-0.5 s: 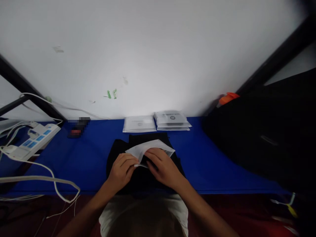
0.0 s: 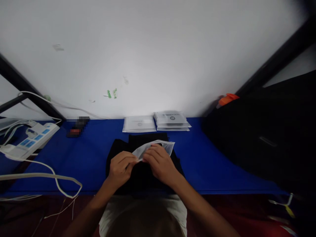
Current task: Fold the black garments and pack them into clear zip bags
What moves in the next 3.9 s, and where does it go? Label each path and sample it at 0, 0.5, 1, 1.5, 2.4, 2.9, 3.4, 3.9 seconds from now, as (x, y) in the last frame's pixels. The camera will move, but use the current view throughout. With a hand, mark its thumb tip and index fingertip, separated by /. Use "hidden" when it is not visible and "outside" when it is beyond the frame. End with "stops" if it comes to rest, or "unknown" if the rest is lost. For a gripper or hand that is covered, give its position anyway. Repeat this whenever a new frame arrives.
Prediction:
black garment: (142, 170) (142, 170) (142, 170) (142, 170) (147, 153) (144, 161) (142, 162) (140, 161)
clear zip bag with logo: (152, 150) (145, 155) (172, 113) (171, 115) stops
left hand: (135, 159)/(138, 162) (135, 165)/(138, 168) (128, 190)/(133, 169) (119, 182)/(123, 180) (131, 139)/(132, 137) (120, 151)/(120, 147) (114, 164)/(116, 165) (112, 160)/(109, 159)
right hand: (148, 158)/(141, 159) (156, 158)/(148, 148) (178, 123)/(169, 112) (164, 144)/(161, 132) (166, 137)/(161, 133) (170, 165)/(168, 164) (165, 161)/(163, 160) (167, 162)/(164, 159)

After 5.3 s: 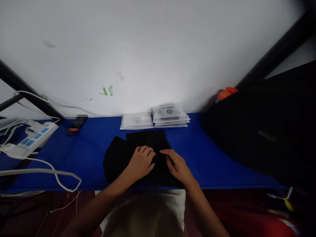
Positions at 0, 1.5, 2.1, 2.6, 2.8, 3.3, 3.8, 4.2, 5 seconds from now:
black garment: (157, 162) (143, 166) (143, 166) (143, 166) (148, 160) (143, 154) (144, 159) (146, 147) hidden
clear zip bag with logo: (137, 120) (135, 140) (135, 142) (134, 142) (138, 140) (140, 140) (140, 148) (141, 146) (137, 153)
left hand: (154, 163)/(156, 157) (134, 161)/(143, 145) (131, 163)/(137, 147) (125, 154)/(132, 145) (127, 156)/(136, 144) (132, 161)/(144, 146) (131, 167)/(143, 157) (129, 160)/(135, 162) (128, 165)/(133, 167)
right hand: (168, 158)/(160, 152) (159, 162)/(144, 147) (154, 161)/(145, 146) (163, 168)/(147, 158) (155, 165)/(144, 151) (148, 156)/(143, 143) (145, 159)/(139, 152) (135, 165)/(129, 163) (151, 156)/(142, 146)

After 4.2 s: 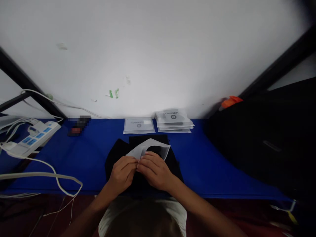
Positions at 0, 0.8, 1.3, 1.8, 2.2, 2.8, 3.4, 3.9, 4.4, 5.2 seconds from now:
black garment: (143, 167) (143, 167) (143, 167) (143, 167) (141, 169) (147, 158) (138, 156) (139, 158) (134, 156) (139, 155)
clear zip bag with logo: (147, 151) (142, 158) (174, 109) (177, 113) stops
left hand: (134, 165)/(140, 167) (134, 170)/(139, 173) (135, 180)/(135, 161) (133, 179)/(132, 165) (114, 189)/(119, 189) (128, 142)/(130, 142) (116, 144)/(116, 140) (115, 160)/(110, 155) (108, 149)/(99, 142) (122, 150)/(120, 149)
right hand: (140, 170)/(135, 168) (155, 162)/(147, 151) (181, 120)/(172, 108) (170, 138)/(167, 124) (177, 194)/(169, 191) (166, 140)/(162, 137) (166, 161)/(162, 160) (164, 162)/(160, 161) (164, 164)/(162, 155) (165, 163)/(163, 156)

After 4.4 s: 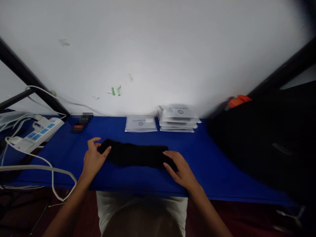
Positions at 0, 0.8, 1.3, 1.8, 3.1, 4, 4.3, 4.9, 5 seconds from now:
black garment: (134, 155) (139, 153) (157, 167) (160, 185) (141, 157) (142, 157) (142, 156) (142, 151) (142, 148)
clear zip bag with logo: (141, 124) (141, 124) (141, 124) (140, 125) (133, 144) (133, 146) (135, 144) (133, 142) (133, 142)
left hand: (110, 146)/(100, 139) (123, 148)/(121, 147) (153, 163)/(151, 161) (133, 132)/(136, 132) (133, 165)/(143, 141) (133, 165)/(145, 143) (130, 165)/(143, 148) (141, 157)/(140, 144) (139, 154)/(140, 143)
right hand: (166, 163)/(163, 154) (167, 162)/(164, 155) (156, 180)/(151, 161) (169, 193)/(149, 181) (141, 155)/(134, 149) (146, 149)/(141, 146) (146, 150)/(142, 147) (151, 143)/(148, 143) (150, 144)/(147, 142)

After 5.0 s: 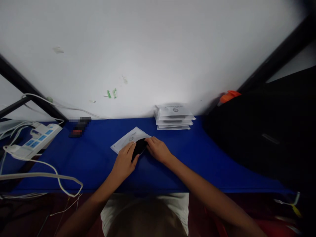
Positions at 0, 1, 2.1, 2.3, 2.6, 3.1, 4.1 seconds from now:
black garment: (140, 147) (142, 145) (144, 141) hidden hidden hidden hidden
clear zip bag with logo: (131, 142) (133, 143) (131, 147) (137, 146) (136, 158) (174, 110) (176, 112)
left hand: (138, 154)/(137, 143) (129, 162)/(135, 160) (127, 160)/(133, 161) (123, 160)/(128, 161) (136, 169)/(141, 170) (138, 155)/(141, 153) (137, 141)/(136, 133)
right hand: (148, 144)/(145, 142) (138, 157)/(138, 158) (143, 155)/(136, 153) (159, 140)/(153, 139) (153, 158)/(139, 150) (180, 117)/(174, 104) (177, 124)/(173, 112)

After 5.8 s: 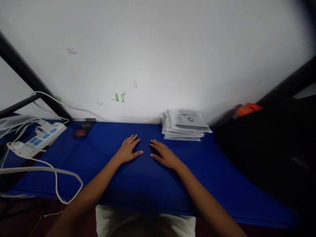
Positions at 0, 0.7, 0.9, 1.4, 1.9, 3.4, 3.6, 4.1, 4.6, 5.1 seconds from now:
clear zip bag with logo: hidden hidden hidden hidden hidden hidden (145, 158) (139, 156) (127, 152) (143, 151)
clear zip bag with logo: (191, 119) (191, 119) (191, 119) (191, 119) (191, 119) (184, 117) (145, 146) (137, 150) (134, 148) (143, 146)
right hand: (151, 155)/(148, 145) (151, 155)/(148, 145) (151, 155)/(148, 145) (151, 155)/(148, 145) (151, 155)/(148, 145) (184, 128)/(177, 119) (151, 155)/(141, 149) (158, 161)/(153, 158) (148, 164)/(149, 165) (162, 159)/(164, 163)

